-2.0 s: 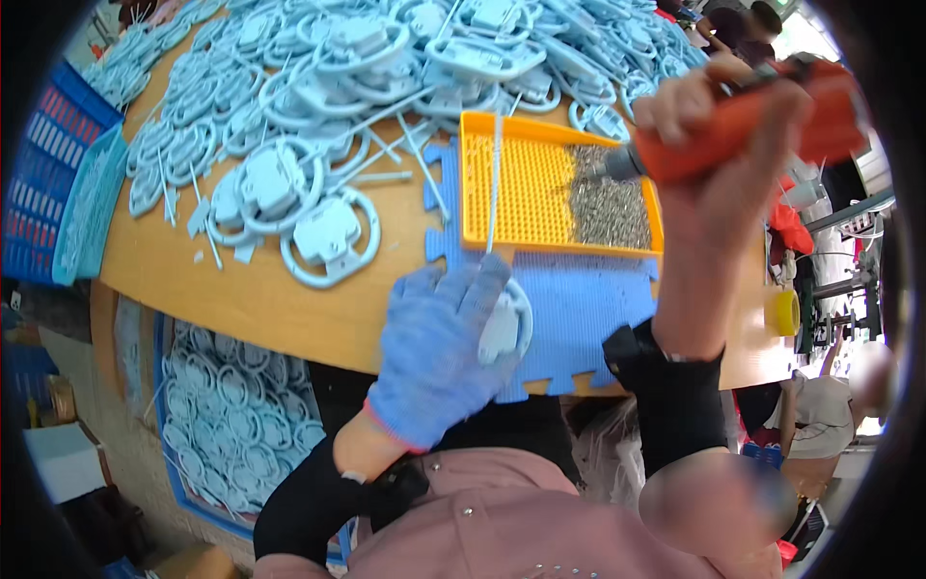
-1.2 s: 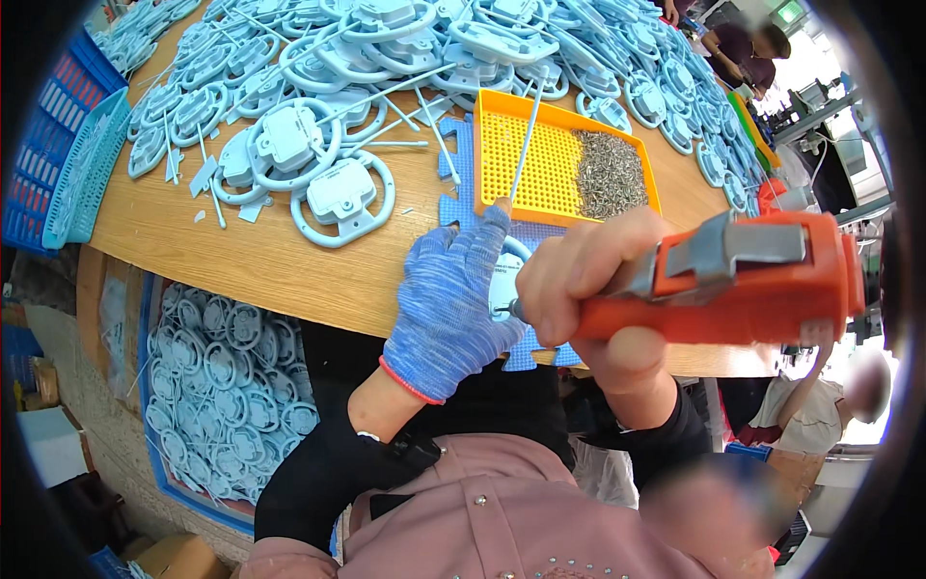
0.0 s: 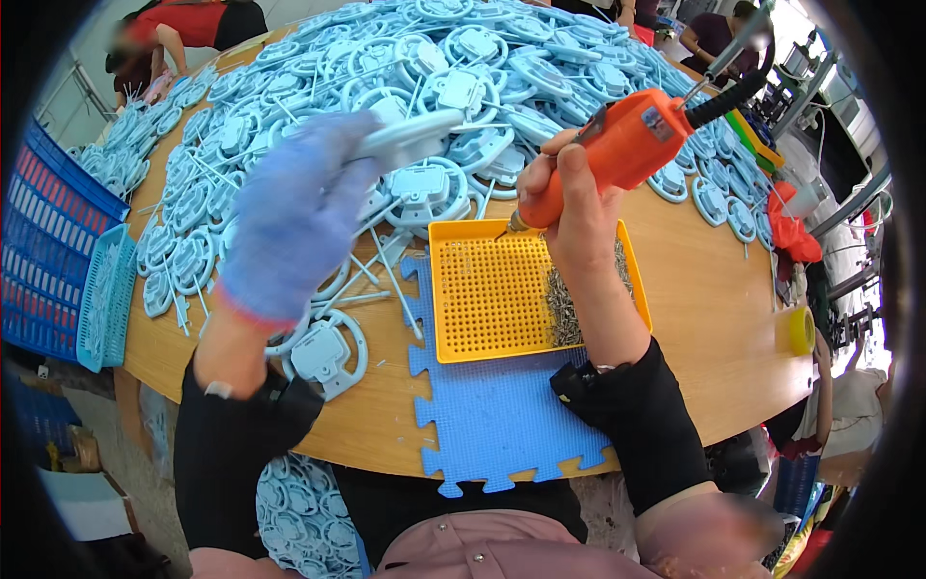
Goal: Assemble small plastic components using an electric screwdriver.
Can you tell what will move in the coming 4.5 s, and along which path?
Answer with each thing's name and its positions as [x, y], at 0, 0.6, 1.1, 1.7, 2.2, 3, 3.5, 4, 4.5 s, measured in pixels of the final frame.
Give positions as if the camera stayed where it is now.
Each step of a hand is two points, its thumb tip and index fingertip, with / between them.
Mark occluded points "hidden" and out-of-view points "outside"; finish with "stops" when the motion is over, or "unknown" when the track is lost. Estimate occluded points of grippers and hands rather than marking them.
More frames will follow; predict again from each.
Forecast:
orange electric screwdriver: [611, 152] [597, 152] [609, 161] [662, 175] [674, 415] [591, 448] [590, 168] [558, 151] [672, 180]
light blue toy steering wheel: [402, 138] [454, 427] [216, 177] hidden hidden hidden hidden hidden hidden
light blue toy steering wheel: [321, 166] [321, 166] [321, 166] [319, 159] [459, 434] [456, 428] hidden hidden hidden
light blue toy steering wheel: [271, 303] [271, 303] [271, 303] [271, 303] [271, 303] [271, 303] [271, 303] [278, 301] [413, 449]
left hand: [368, 160]/[373, 120] [424, 395]/[434, 370] [178, 156]/[193, 150] [345, 167]/[316, 120] [483, 452]/[467, 383] [497, 443]/[471, 372] [308, 387]/[276, 310] [287, 318]/[267, 244] [448, 465]/[455, 416]
right hand: [567, 146]/[554, 146] [543, 146]/[546, 152] [568, 153]/[561, 144] [651, 161]/[605, 141] [747, 460]/[611, 369] [515, 515]/[510, 405] [549, 149]/[529, 157] [512, 144]/[501, 155] [695, 132]/[612, 123]

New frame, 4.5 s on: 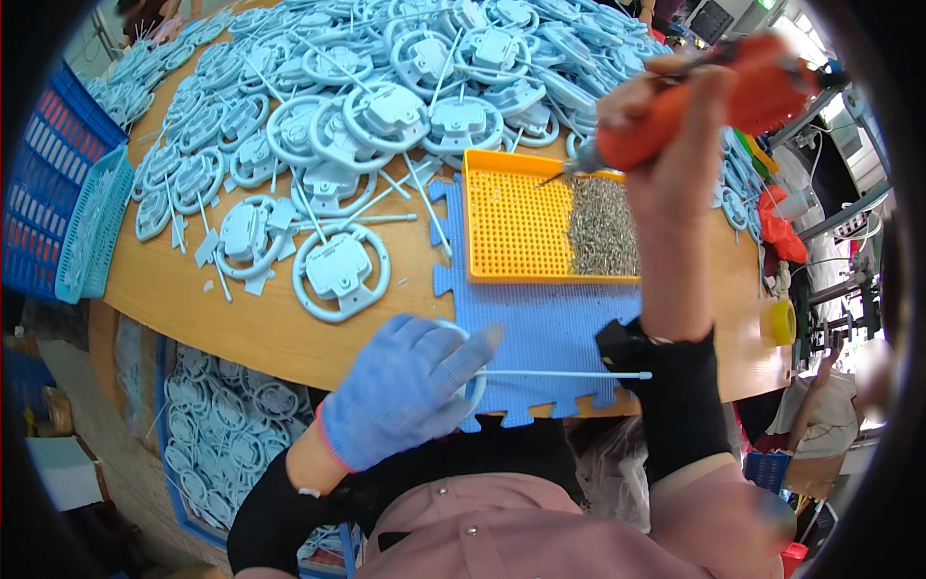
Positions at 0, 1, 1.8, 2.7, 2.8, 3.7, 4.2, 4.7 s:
orange electric screwdriver: [702, 109] [462, 350] [626, 108] [702, 216] [695, 292] [665, 326] [666, 172] [614, 104]
light blue toy steering wheel: [340, 269] [340, 269] [343, 268] [481, 334] [486, 334] [482, 331] hidden hidden
light blue toy steering wheel: [249, 234] [249, 234] [249, 234] [249, 234] [249, 234] [249, 234] [249, 234] [245, 192]
left hand: [465, 394]/[483, 332] [454, 386]/[425, 311] [346, 304]/[333, 222] [512, 361]/[458, 277] [511, 357]/[469, 271] [512, 353]/[485, 269] [278, 321]/[223, 258] [253, 225]/[244, 147]
right hand: [721, 74]/[656, 64] [361, 457]/[370, 343] [592, 88]/[573, 96] [785, 228]/[652, 160] [760, 336]/[627, 252] [615, 397]/[561, 303] [682, 172]/[621, 149] [588, 87]/[562, 92]

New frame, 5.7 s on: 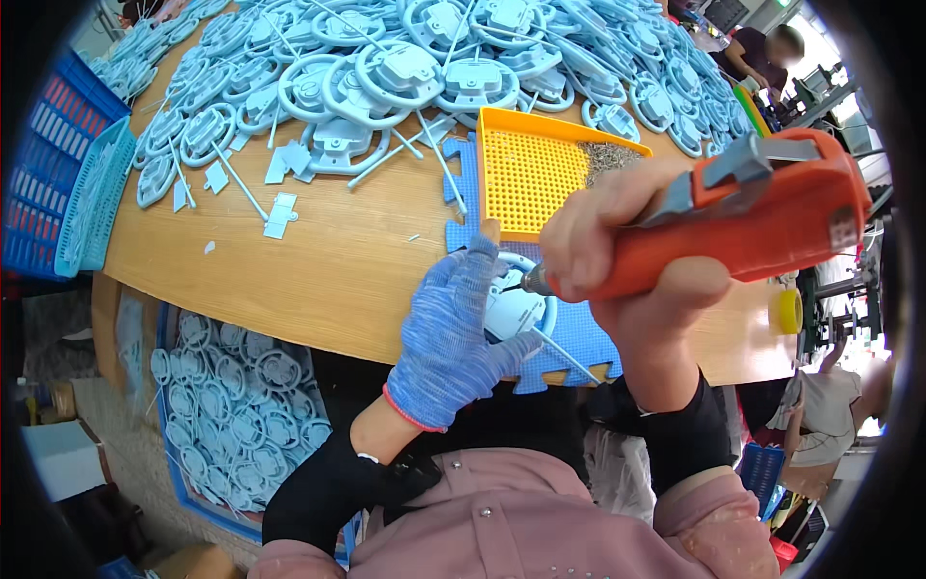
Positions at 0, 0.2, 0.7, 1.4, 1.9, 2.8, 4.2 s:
orange electric screwdriver: [716, 224] [702, 225] [682, 211] [702, 127] [645, 69] [643, 57] [701, 210]
light blue toy steering wheel: [401, 72] [401, 72] [401, 72] [401, 72] [412, 88] [483, 300] [485, 300]
left hand: [530, 341]/[485, 231] [530, 344]/[484, 240] [537, 325]/[492, 234] [230, 327]/[212, 250] [391, 122]/[426, 68] [498, 360]/[470, 250] [507, 330]/[467, 242]
right hand: [751, 275]/[604, 188] [694, 296]/[576, 204] [586, 297]/[544, 218] [710, 130]/[647, 110] [608, 54]/[592, 56] [633, 39]/[592, 42] [704, 254]/[592, 189]

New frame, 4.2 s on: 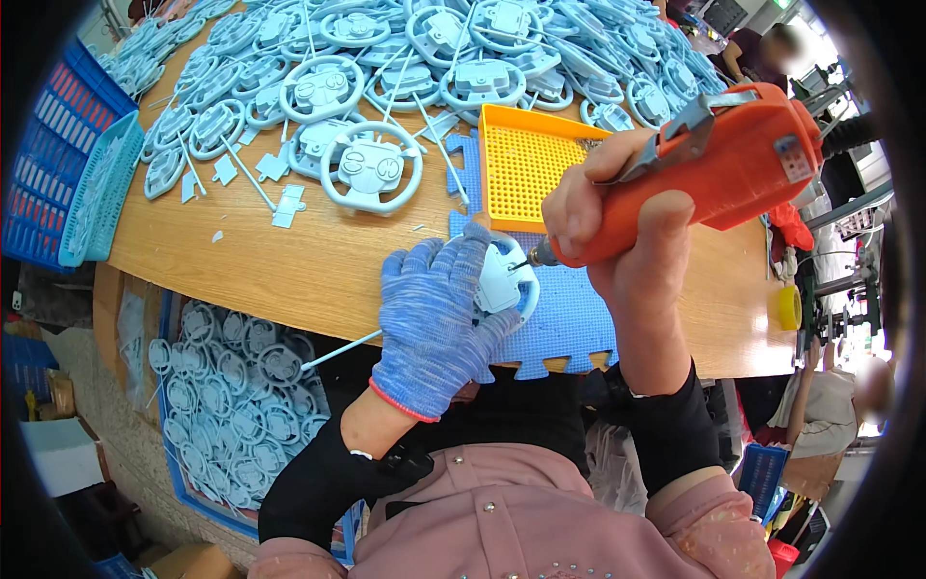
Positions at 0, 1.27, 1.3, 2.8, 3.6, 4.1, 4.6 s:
orange electric screwdriver: [687, 177] [623, 64] [626, 68] [642, 172] [750, 201] [651, 62] [609, 54]
light blue toy steering wheel: [372, 166] [403, 148] [414, 143] [507, 294] hidden hidden hidden
light blue toy steering wheel: [327, 145] [327, 145] [327, 145] [327, 145] [327, 145] [325, 136] [340, 160]
left hand: [510, 313]/[473, 226] [376, 169]/[408, 159] [384, 171]/[419, 160] [541, 310]/[521, 247] [320, 195]/[332, 118] [326, 173]/[351, 102] [342, 189]/[375, 114]
right hand: [690, 210]/[588, 166] [597, 45]/[575, 55] [599, 49]/[577, 59] [576, 211]/[571, 213] [723, 198]/[694, 178] [617, 46]/[599, 50] [574, 45]/[559, 56]

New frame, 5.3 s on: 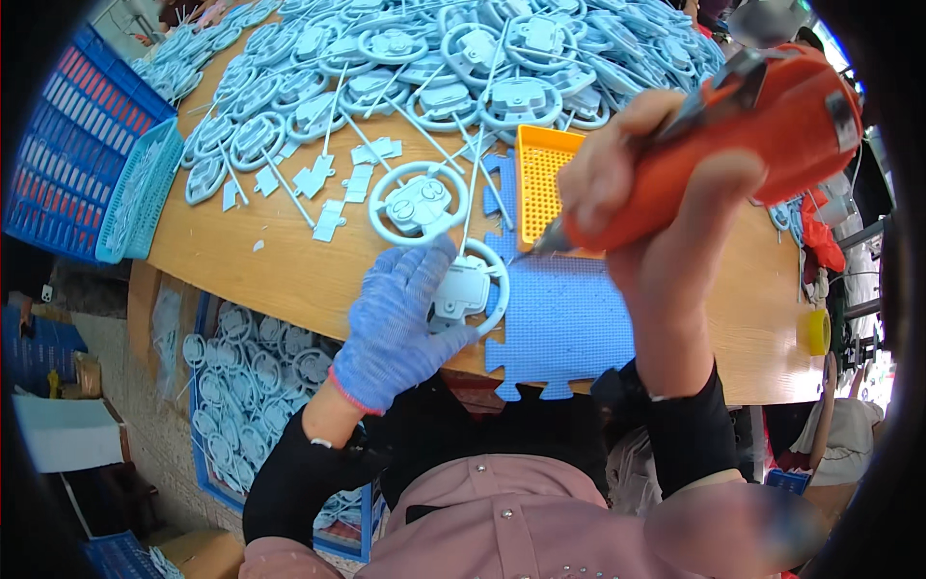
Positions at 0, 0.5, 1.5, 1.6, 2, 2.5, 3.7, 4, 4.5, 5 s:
orange electric screwdriver: [709, 152] [566, 207] [718, 183] [717, 172] [746, 156] [648, 77] [692, 213] [701, 232] [715, 198] [743, 233]
light blue toy steering wheel: [420, 203] [420, 203] [383, 171] [367, 147] [506, 172] [548, 325] [525, 301] [565, 305] [536, 306] [535, 309]
left hand: [463, 331]/[450, 240] [482, 323]/[444, 228] [374, 190]/[381, 157] [364, 165]/[366, 137] [490, 195]/[522, 161] [567, 351]/[548, 279] [552, 321]/[524, 241] [572, 325]/[548, 241] [555, 324]/[539, 247] [551, 321]/[550, 302]
right hand: [746, 165]/[616, 116] [439, 317]/[447, 247] [745, 201]/[666, 164] [739, 200]/[664, 164] [724, 144]/[685, 124] [614, 59]/[598, 66] [688, 244]/[615, 197] [710, 235]/[644, 195] [775, 216]/[659, 172] [826, 273]/[693, 191]

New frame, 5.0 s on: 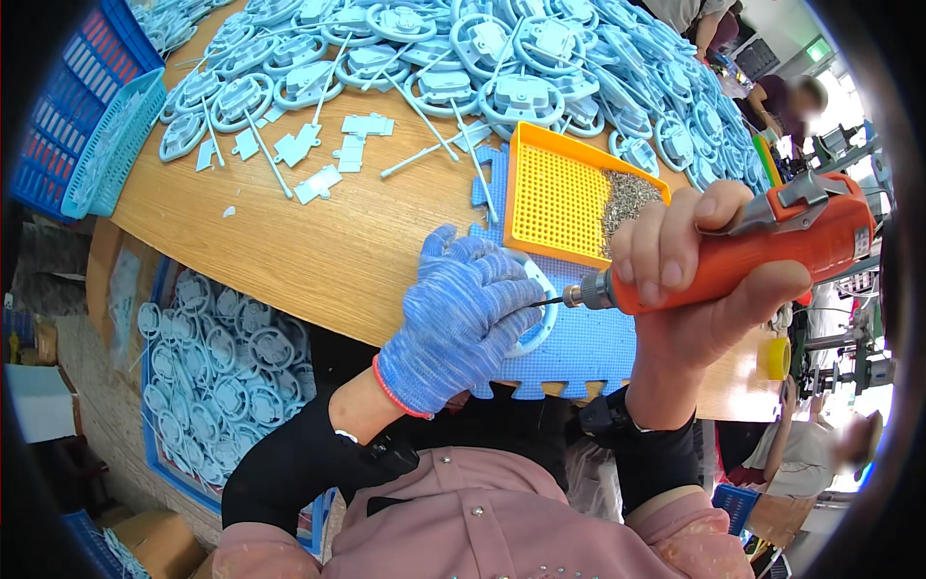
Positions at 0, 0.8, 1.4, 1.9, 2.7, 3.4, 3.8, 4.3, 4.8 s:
orange electric screwdriver: [745, 249] [700, 227] [745, 279] [757, 202] [706, 119] [651, 81] [655, 84] [738, 211] [736, 245]
light blue toy steering wheel: [514, 304] [511, 300] [301, 394] hidden hidden hidden hidden hidden hidden
light blue toy steering wheel: [483, 43] [483, 43] [483, 43] [472, 28] [409, 239] [508, 309] [523, 305] stops
left hand: [529, 317]/[530, 297] [537, 330]/[516, 235] [352, 390]/[345, 315] [510, 73]/[492, 19] [421, 286]/[386, 174] [506, 360]/[493, 274] [522, 353]/[507, 267] [536, 292]/[533, 251] [539, 335]/[528, 256]
right hand: [815, 295]/[704, 204] [699, 257]/[625, 203] [756, 291]/[701, 250] [753, 229]/[697, 189] [684, 109]/[653, 96] [632, 65]/[609, 70] [642, 66]/[615, 67] [812, 252]/[696, 162] [783, 319]/[666, 212]

